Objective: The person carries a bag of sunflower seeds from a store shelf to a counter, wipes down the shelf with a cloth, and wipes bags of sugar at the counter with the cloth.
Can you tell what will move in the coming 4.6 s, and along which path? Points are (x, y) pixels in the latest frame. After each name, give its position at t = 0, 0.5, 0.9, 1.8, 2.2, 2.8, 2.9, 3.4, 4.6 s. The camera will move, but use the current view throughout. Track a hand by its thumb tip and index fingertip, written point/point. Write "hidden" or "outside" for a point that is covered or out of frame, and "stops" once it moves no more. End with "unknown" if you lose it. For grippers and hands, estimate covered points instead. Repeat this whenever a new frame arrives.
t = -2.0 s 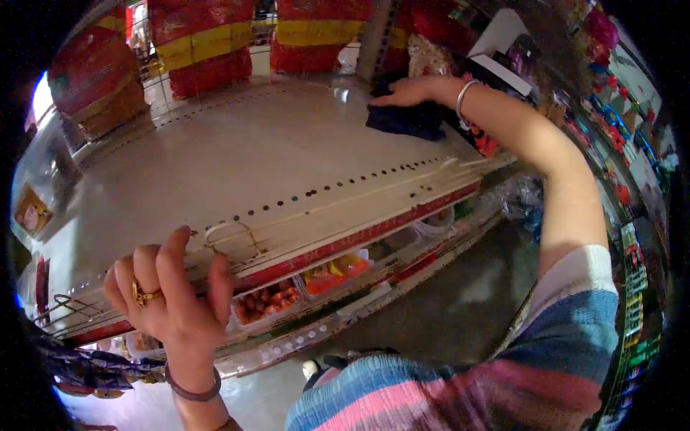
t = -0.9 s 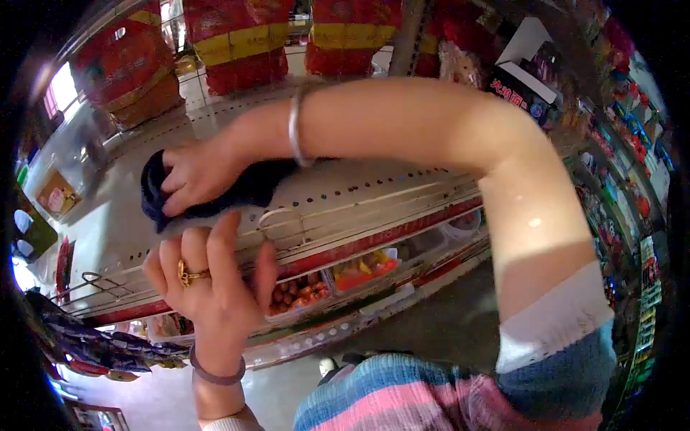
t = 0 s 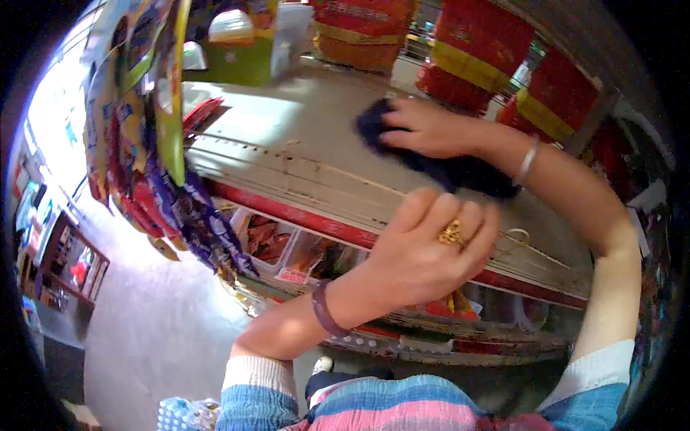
dark blue cloth: (431, 162) (477, 199) (568, 254) (649, 273) (561, 322) (569, 315) (563, 332) (572, 325) (566, 322)
cream wire shelf guard rail: (394, 199) (508, 242) (498, 238) (488, 237) (487, 236) (480, 234) (480, 232) (548, 266) (554, 256)
left hand: (476, 245)/(488, 213) (462, 233)/(484, 214) (467, 227)/(489, 209) (469, 227)/(482, 206) (487, 215)/(486, 208) (486, 215)/(478, 205) (485, 216)/(478, 206) (549, 247)/(572, 235) (557, 236)/(574, 234)
right hand: (392, 148)/(392, 135) (487, 244)/(478, 232) (575, 281)/(562, 269) (655, 278)/(660, 271) (562, 316)/(569, 317) (567, 320)/(574, 315) (573, 321)/(580, 315) (576, 316)/(585, 313) (569, 329)/(577, 322)

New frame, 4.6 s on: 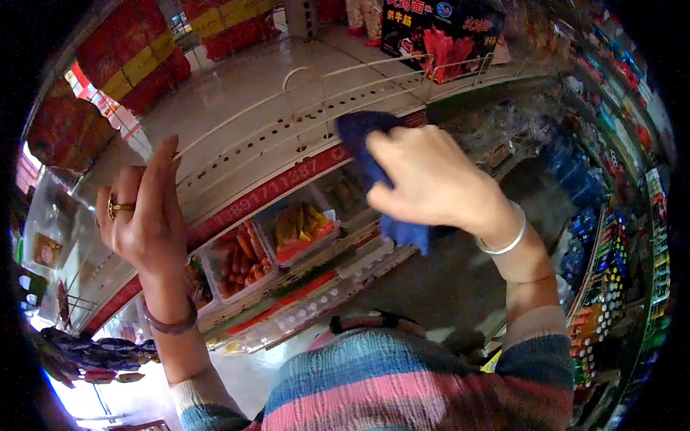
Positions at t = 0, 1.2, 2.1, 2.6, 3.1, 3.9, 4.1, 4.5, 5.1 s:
dark blue cloth: (375, 172) (425, 180) (356, 201) (339, 216) (231, 332) (214, 280) (324, 238) (196, 290) (186, 317)
cream wire shelf guard rail: (181, 178) (186, 178) (183, 175) (182, 179) (129, 223) (128, 226) (126, 227) (127, 228) (132, 226)
left hand: (166, 160)/(167, 138) (168, 163)/(168, 142) (170, 163)/(169, 143) (170, 166)/(166, 156) (115, 221)/(99, 212) (114, 222)/(101, 217) (112, 221)/(99, 217) (115, 220)/(102, 214) (180, 335)/(165, 295)
right hand: (391, 176)/(402, 155) (425, 165)/(438, 147) (365, 203)/(381, 173) (333, 216)/(349, 182) (203, 294)/(215, 258) (219, 281)/(238, 251) (301, 227)/(324, 194) (196, 294)/(204, 257) (187, 308)/(174, 286)

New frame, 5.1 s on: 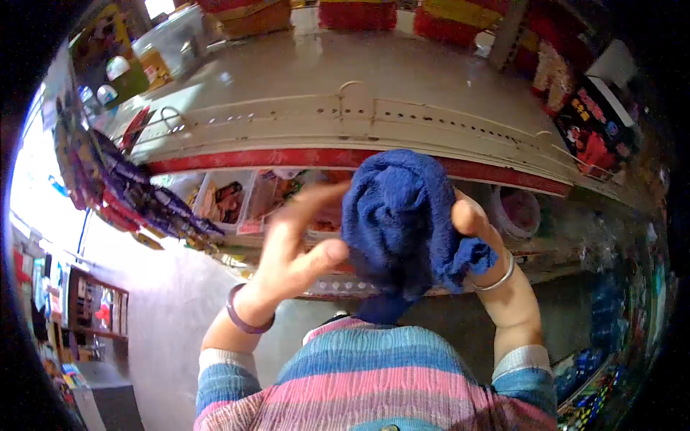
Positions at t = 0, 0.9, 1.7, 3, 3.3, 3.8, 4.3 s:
dark blue cloth: (401, 221) (313, 272) (338, 208) (261, 161) (238, 226) (204, 201) (174, 206)
left hand: (348, 234)/(343, 189) (304, 291)/(294, 239) (334, 194)/(318, 189) (283, 193)/(260, 195) (210, 195)/(195, 208) (184, 181)/(170, 190) (155, 187)/(143, 193)
right hand: (453, 214)/(382, 187) (441, 139)/(448, 102) (457, 93)/(456, 73) (454, 93)/(443, 70) (453, 94)/(442, 74) (457, 98)/(447, 76) (461, 97)/(451, 74)

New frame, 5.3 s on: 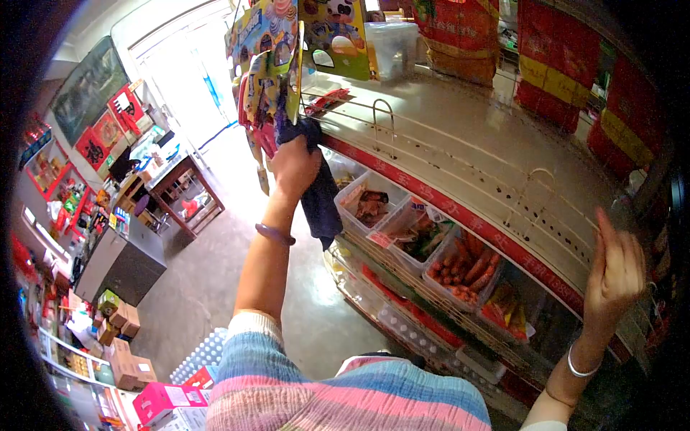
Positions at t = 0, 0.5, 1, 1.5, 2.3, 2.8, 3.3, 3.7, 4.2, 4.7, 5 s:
dark blue cloth: (316, 183) (337, 203) (350, 160) (494, 268) (495, 243) (524, 288) (526, 313) (505, 292) (566, 344) (606, 333) (513, 294)
left hand: (315, 148)/(305, 147) (330, 160)/(318, 166) (360, 179)/(352, 184) (485, 294)/(495, 280) (489, 270)/(488, 267) (532, 307)/(521, 293) (462, 268)/(477, 243) (452, 245)/(475, 226) (454, 230)/(473, 222) stops
right hand: (605, 231)/(604, 208) (597, 233)/(594, 214) (592, 236)/(592, 219) (590, 237)/(593, 221) (594, 236)/(596, 222) (542, 327)/(576, 273) (559, 319)/(570, 293) (510, 292)/(519, 273) (588, 339)/(592, 328) (592, 350)/(601, 335) (525, 296)/(535, 280)

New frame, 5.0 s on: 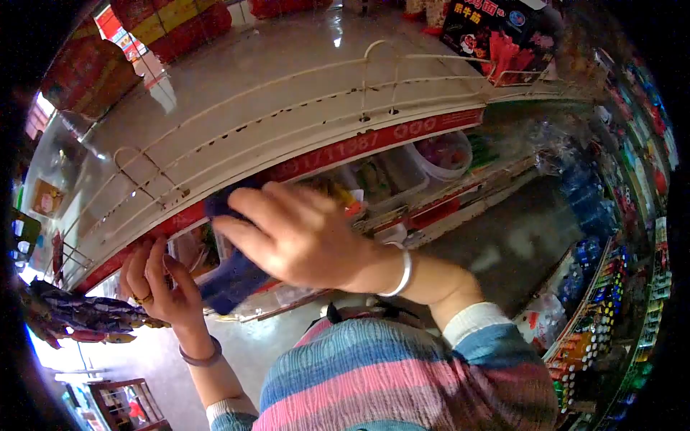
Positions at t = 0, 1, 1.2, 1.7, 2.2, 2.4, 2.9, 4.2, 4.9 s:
dark blue cloth: (232, 253) (248, 265) (359, 211) (181, 253) (148, 320) (85, 296) (100, 327) (484, 141) (320, 290)
left hand: (162, 258)/(158, 238) (164, 265)/(159, 241) (164, 267)/(158, 241) (137, 296)/(120, 281) (137, 332)/(127, 324) (142, 340)/(131, 332) (151, 333)/(121, 331) (184, 208)/(161, 162) (342, 310)/(310, 280)
right hand: (251, 234)/(236, 215) (299, 213)/(273, 203) (427, 159)/(412, 140) (201, 252)/(165, 246) (126, 293)/(105, 287) (99, 310)/(93, 303) (96, 314)/(78, 305) (491, 157)/(487, 121) (331, 281)/(308, 277)

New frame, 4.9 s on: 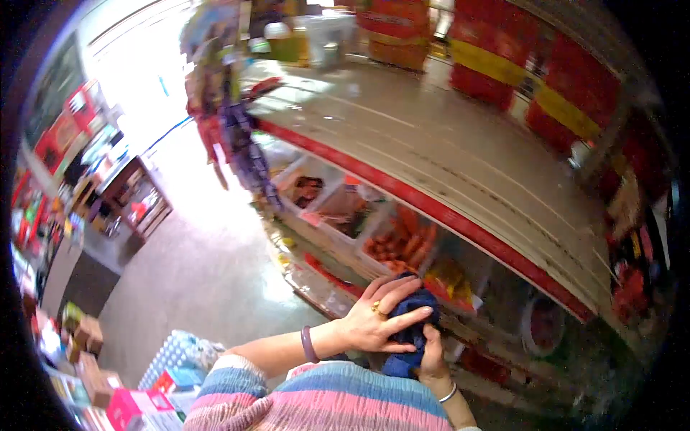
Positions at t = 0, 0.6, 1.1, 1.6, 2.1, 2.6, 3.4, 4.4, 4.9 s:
dark blue cloth: (412, 323) (188, 272) (143, 265) (120, 217) (109, 192) (115, 172) (130, 137) (114, 143) (124, 144)
left hand: (412, 347)/(428, 311) (178, 270)/(182, 259) (137, 277)/(132, 272) (96, 217)/(95, 215) (95, 219)/(94, 218) (113, 175)/(118, 172) (122, 148)/(117, 149) stops
right hand: (420, 326)/(405, 310) (208, 295)/(204, 275) (147, 258)/(141, 257) (145, 208)/(145, 212) (118, 164)/(118, 168) (115, 166)/(117, 162) (131, 132)/(131, 133) (114, 144)/(113, 144) (125, 143)/(123, 144)

